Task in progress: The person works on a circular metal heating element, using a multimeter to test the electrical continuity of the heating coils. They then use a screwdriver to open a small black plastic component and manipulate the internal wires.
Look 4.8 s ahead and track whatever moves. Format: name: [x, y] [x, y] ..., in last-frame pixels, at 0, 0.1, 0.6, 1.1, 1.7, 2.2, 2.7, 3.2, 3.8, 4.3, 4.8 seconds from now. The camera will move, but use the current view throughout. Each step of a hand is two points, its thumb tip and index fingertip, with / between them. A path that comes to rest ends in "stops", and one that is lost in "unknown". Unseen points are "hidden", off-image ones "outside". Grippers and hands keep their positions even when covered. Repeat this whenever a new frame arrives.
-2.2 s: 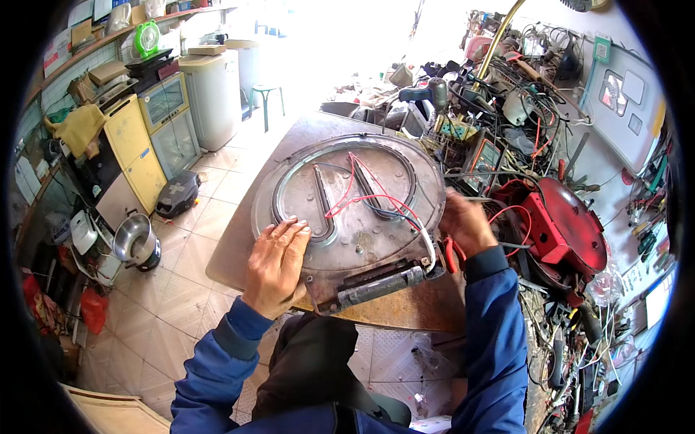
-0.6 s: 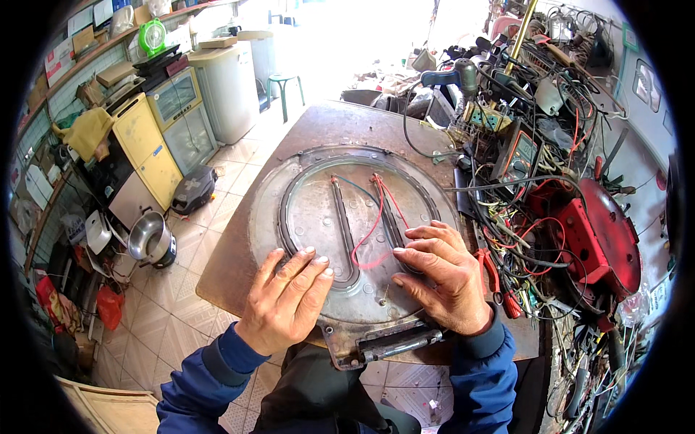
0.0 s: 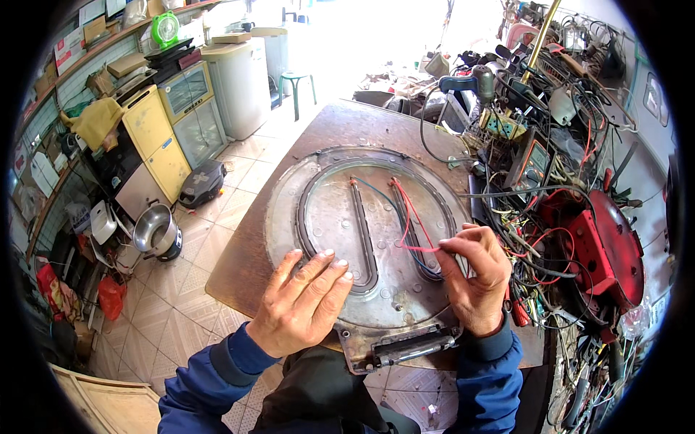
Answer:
round metal heating plate: [367, 239] [366, 239] [364, 237] [355, 233] [359, 239] [377, 246] stops
red and blue wires in white sleeve: [421, 245] [429, 239] [420, 256] [407, 249] [428, 259] [428, 259] [429, 261] [432, 255] [445, 259] [438, 249] [435, 259]
right hand: [440, 257]/[447, 242] [456, 245]/[462, 237] [443, 198]/[439, 187] [370, 181]/[372, 177] [410, 156]/[408, 147] [478, 241]/[474, 249] [440, 279]/[440, 277] [458, 275]/[459, 268] [479, 241]/[476, 244] [466, 249]/[465, 256] [458, 252]/[454, 260]

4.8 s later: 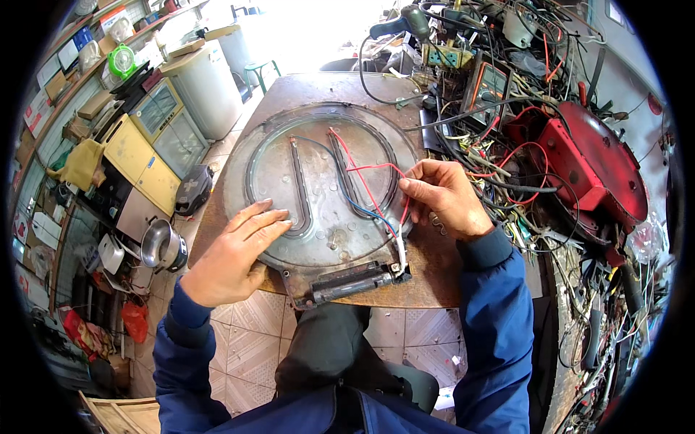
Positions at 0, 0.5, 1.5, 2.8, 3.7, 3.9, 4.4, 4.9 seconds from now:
red and blue wires in white sleeve: [380, 193] [380, 192] [370, 192] [373, 200] [385, 196] [393, 198] [394, 196] [390, 200]
left hand: [255, 263]/[287, 225] [359, 231]/[370, 208] [228, 208]/[211, 187] [239, 202]/[243, 210] [242, 207]/[245, 209] [243, 207]/[244, 209] [238, 208]/[242, 206] [238, 205]/[239, 211]
right hand: [402, 182]/[403, 191] [400, 192]/[399, 196] [394, 196]/[395, 200] [302, 294]/[300, 261] [417, 224]/[419, 222] [429, 215]/[431, 215] [436, 203]/[433, 209] [425, 215]/[423, 215]

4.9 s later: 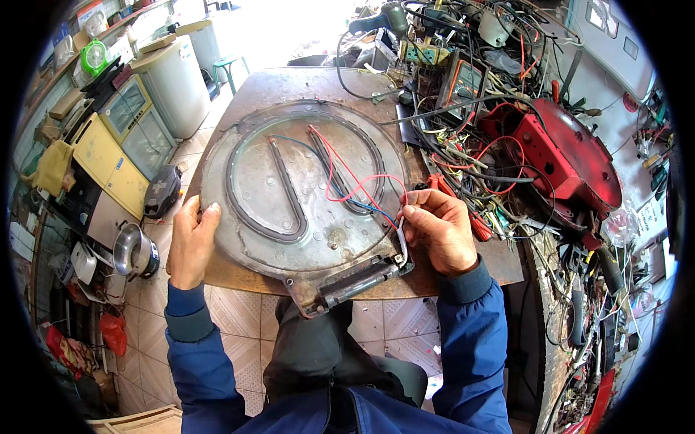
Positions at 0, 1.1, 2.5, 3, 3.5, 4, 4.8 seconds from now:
red and blue wires in white sleeve: [371, 193] [370, 193] [366, 193] [354, 192] [359, 185] [365, 184] [338, 193]
left hand: [215, 204]/[216, 210] [218, 208]/[217, 202] [372, 288]/[375, 270] [381, 282]/[375, 278] [380, 285]/[378, 272] [373, 286]/[375, 269] [331, 293]/[332, 276]
right hand: [408, 207]/[406, 207] [399, 207]/[400, 205] [394, 196]/[396, 194] [375, 202]/[387, 209] [380, 199]/[387, 205] [380, 183]/[382, 186] [488, 220]/[484, 214]

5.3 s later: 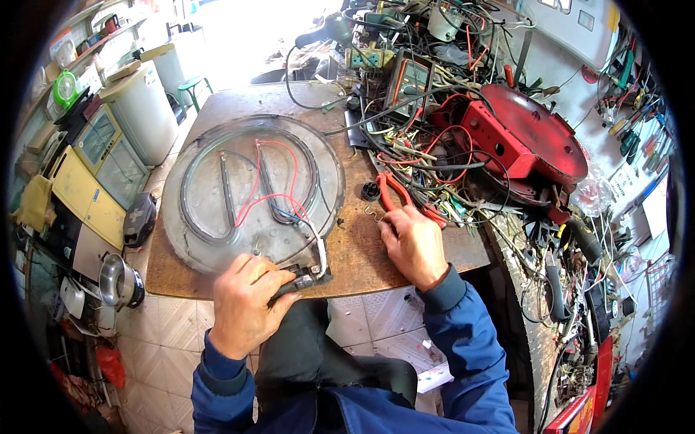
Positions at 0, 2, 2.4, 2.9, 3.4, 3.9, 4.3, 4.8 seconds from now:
round metal heating plate: [253, 197] [242, 204] [240, 203] [240, 203] [242, 205] [246, 199] [243, 199] [238, 184]
red-handled screwdriver: [431, 216] [348, 239] [348, 217] [302, 249] [283, 247] [261, 245] [278, 239] [276, 235]
left hand: [290, 297]/[286, 279] [295, 297]/[292, 276] [295, 296]/[292, 277] [296, 296]/[293, 275] [298, 303]/[294, 279] [294, 302]/[291, 283] [294, 295]/[288, 276] [290, 267]/[285, 248]
right hand: [382, 226]/[390, 224] [339, 236]/[351, 192] [334, 206]/[353, 174] [312, 214]/[322, 204] [337, 180]/[336, 220] [325, 247]/[334, 276] [306, 195]/[304, 229] [272, 162]/[311, 204]

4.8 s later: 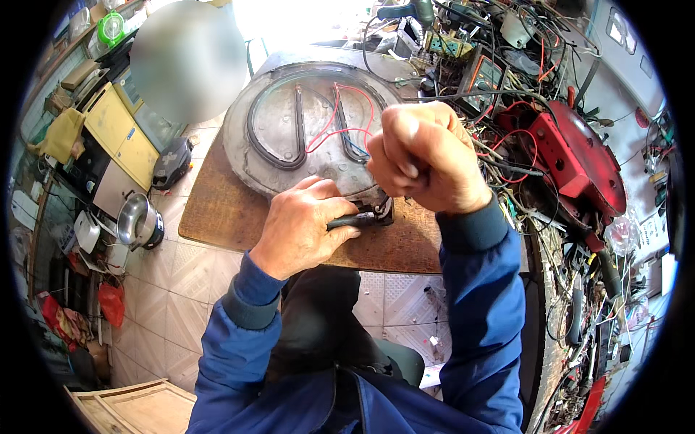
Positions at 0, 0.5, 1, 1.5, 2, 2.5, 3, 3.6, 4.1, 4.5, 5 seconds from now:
round metal heating plate: [313, 137] [311, 138] [310, 140] [310, 143] [312, 142] [313, 142] [313, 142] [314, 141] [314, 142] [319, 140] [335, 130]
red-handled screwdriver: [393, 191] [390, 186] [413, 159] [402, 156] [409, 160] [420, 160] [417, 147] [419, 155] [416, 154] [426, 161] [509, 204]
left hand: [350, 233]/[351, 213] [351, 231]/[350, 212] [351, 229]/[351, 211] [349, 228]/[351, 208] [351, 229]/[353, 209] [351, 227]/[352, 209] [350, 228]/[351, 209] [353, 228]/[354, 202] [376, 220]/[370, 201] [377, 207]/[370, 201] [405, 155]/[401, 147]
right hand: [402, 114]/[419, 169] [407, 106]/[419, 161] [398, 166]/[416, 144] [390, 154]/[406, 155] [398, 164]/[409, 156] [406, 168]/[408, 157] [408, 156]/[419, 146] [407, 162]/[405, 137] [410, 155]/[416, 138] [424, 165]/[427, 145] [503, 189]/[502, 192]

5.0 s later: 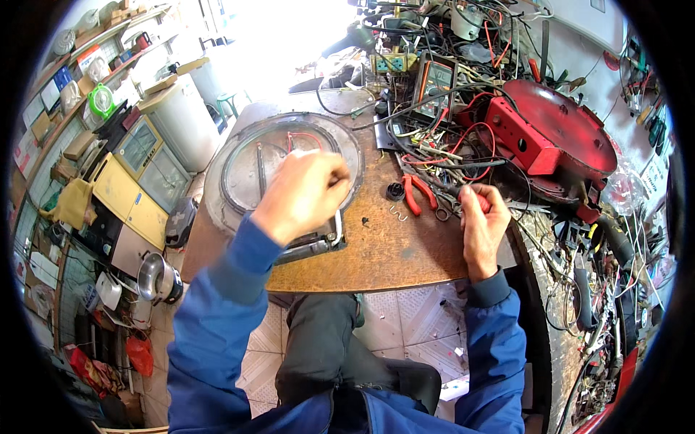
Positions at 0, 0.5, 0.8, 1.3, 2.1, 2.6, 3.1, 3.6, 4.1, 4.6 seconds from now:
red and blue wires in white sleeve: [336, 215] [336, 215] [336, 215] [301, 182] [314, 180] [322, 181] [326, 181] [327, 180] [322, 182] [327, 172]
red-handled screwdriver: [476, 202] [460, 203] [440, 214] [438, 220] stops
left hand: [346, 183]/[343, 177] [364, 155]/[369, 149] [314, 231]/[313, 205] [326, 255]/[325, 232] [322, 255]/[318, 233] [325, 253]/[315, 232] [319, 251]/[308, 230] [313, 256]/[312, 234] stops
right hand: [464, 188]/[465, 192] [448, 197]/[451, 200] [431, 213]/[444, 208] [342, 216]/[351, 214] [335, 220]/[341, 227] [339, 216]/[342, 224] [337, 217]/[339, 222] [336, 216]/[342, 225] [333, 233]/[337, 236] [351, 214]/[352, 224]

